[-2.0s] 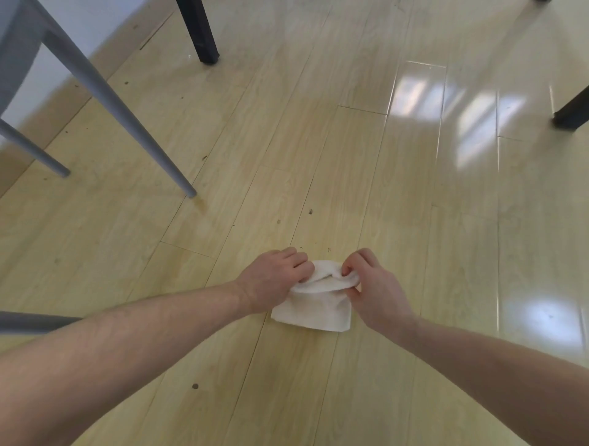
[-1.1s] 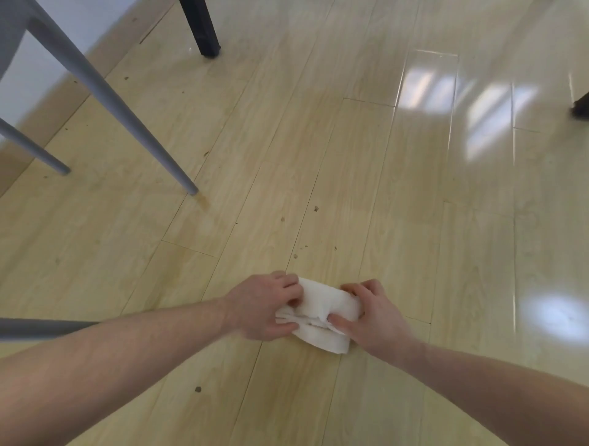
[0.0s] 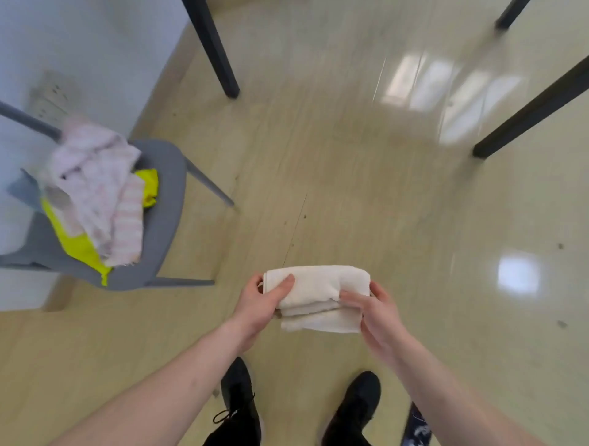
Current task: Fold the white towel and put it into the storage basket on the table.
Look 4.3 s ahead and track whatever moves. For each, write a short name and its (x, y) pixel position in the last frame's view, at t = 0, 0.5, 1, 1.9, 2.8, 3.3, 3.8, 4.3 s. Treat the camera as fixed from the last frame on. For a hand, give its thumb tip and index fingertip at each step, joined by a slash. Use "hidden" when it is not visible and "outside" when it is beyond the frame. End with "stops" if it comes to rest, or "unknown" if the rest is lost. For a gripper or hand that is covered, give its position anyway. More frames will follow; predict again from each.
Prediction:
white towel: (318, 296) hidden hidden hidden hidden outside outside outside

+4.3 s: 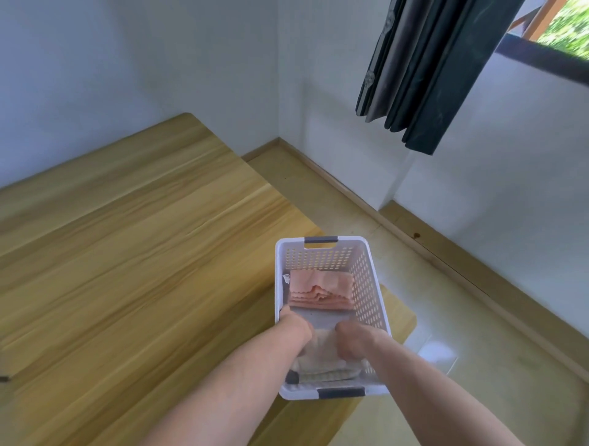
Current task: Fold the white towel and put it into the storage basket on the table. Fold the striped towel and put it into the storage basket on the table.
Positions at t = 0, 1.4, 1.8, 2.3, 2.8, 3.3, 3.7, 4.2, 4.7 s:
left hand: (296, 342)/(303, 326) outside outside outside outside outside outside outside outside
right hand: (344, 351)/(344, 343) outside outside outside outside outside outside outside outside

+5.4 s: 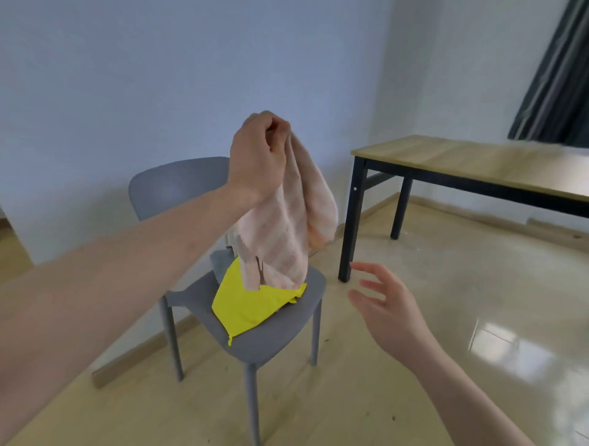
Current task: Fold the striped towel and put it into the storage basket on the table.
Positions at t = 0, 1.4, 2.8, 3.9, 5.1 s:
pink and white striped towel: (283, 216) outside outside outside outside
left hand: (279, 127)/(287, 137) (359, 444)/(373, 445) (312, 401)/(300, 415) outside outside
right hand: (351, 288)/(350, 264) outside/(372, 437) outside outside outside

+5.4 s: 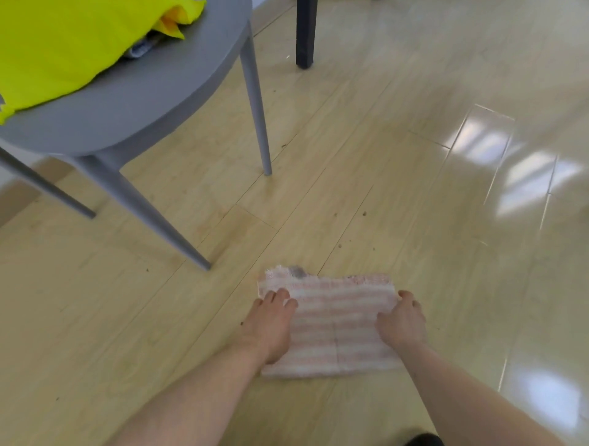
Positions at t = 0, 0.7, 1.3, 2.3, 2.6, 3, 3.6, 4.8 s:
pink and white striped towel: (331, 325) (319, 326) (289, 320) (292, 335) (293, 324) (295, 333) (295, 344) (307, 266)
left hand: (278, 323)/(293, 299) (278, 334)/(287, 308) (239, 325)/(240, 308) (275, 313)/(262, 275) (276, 291)/(278, 288) (270, 312)/(284, 304) (282, 358)/(281, 349) (272, 264)/(266, 235)
right hand: (384, 317)/(402, 297) (360, 302)/(364, 291) (272, 337)/(266, 316) (309, 299)/(305, 302) (315, 292)/(305, 288) (326, 310)/(316, 308) (321, 353)/(314, 350) (355, 247)/(357, 240)

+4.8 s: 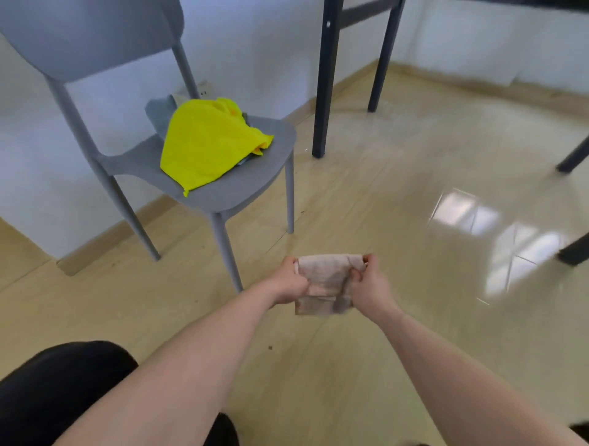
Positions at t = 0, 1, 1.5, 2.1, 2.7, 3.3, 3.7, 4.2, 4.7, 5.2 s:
pink and white striped towel: (327, 283) (319, 196) (319, 216) outside outside outside outside outside outside outside
left hand: (305, 281)/(300, 265) (293, 185)/(281, 172) (294, 206)/(292, 197) outside unknown
right hand: (356, 271)/(357, 266) (358, 204)/(351, 179) (350, 210)/(349, 199) outside unknown

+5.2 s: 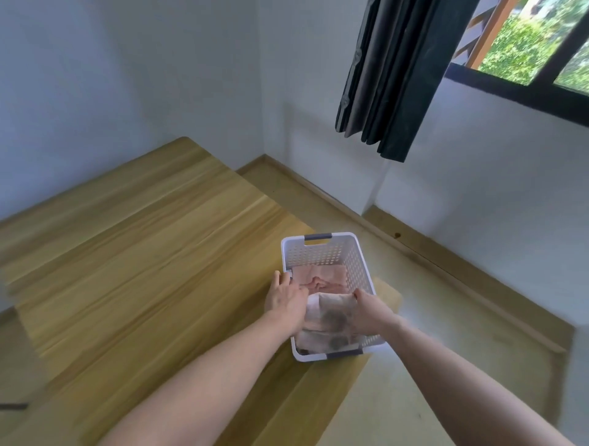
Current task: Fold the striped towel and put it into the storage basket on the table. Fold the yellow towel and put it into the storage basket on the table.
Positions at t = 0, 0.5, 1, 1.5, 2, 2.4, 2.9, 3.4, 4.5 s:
left hand: (296, 310)/(298, 294) (302, 327)/(306, 301) (310, 320)/(312, 299) (114, 443)/(111, 402) outside outside outside outside outside
right hand: (351, 317)/(355, 301) (361, 325)/(356, 309) (358, 327)/(346, 298) (218, 393)/(210, 358) outside outside outside outside outside

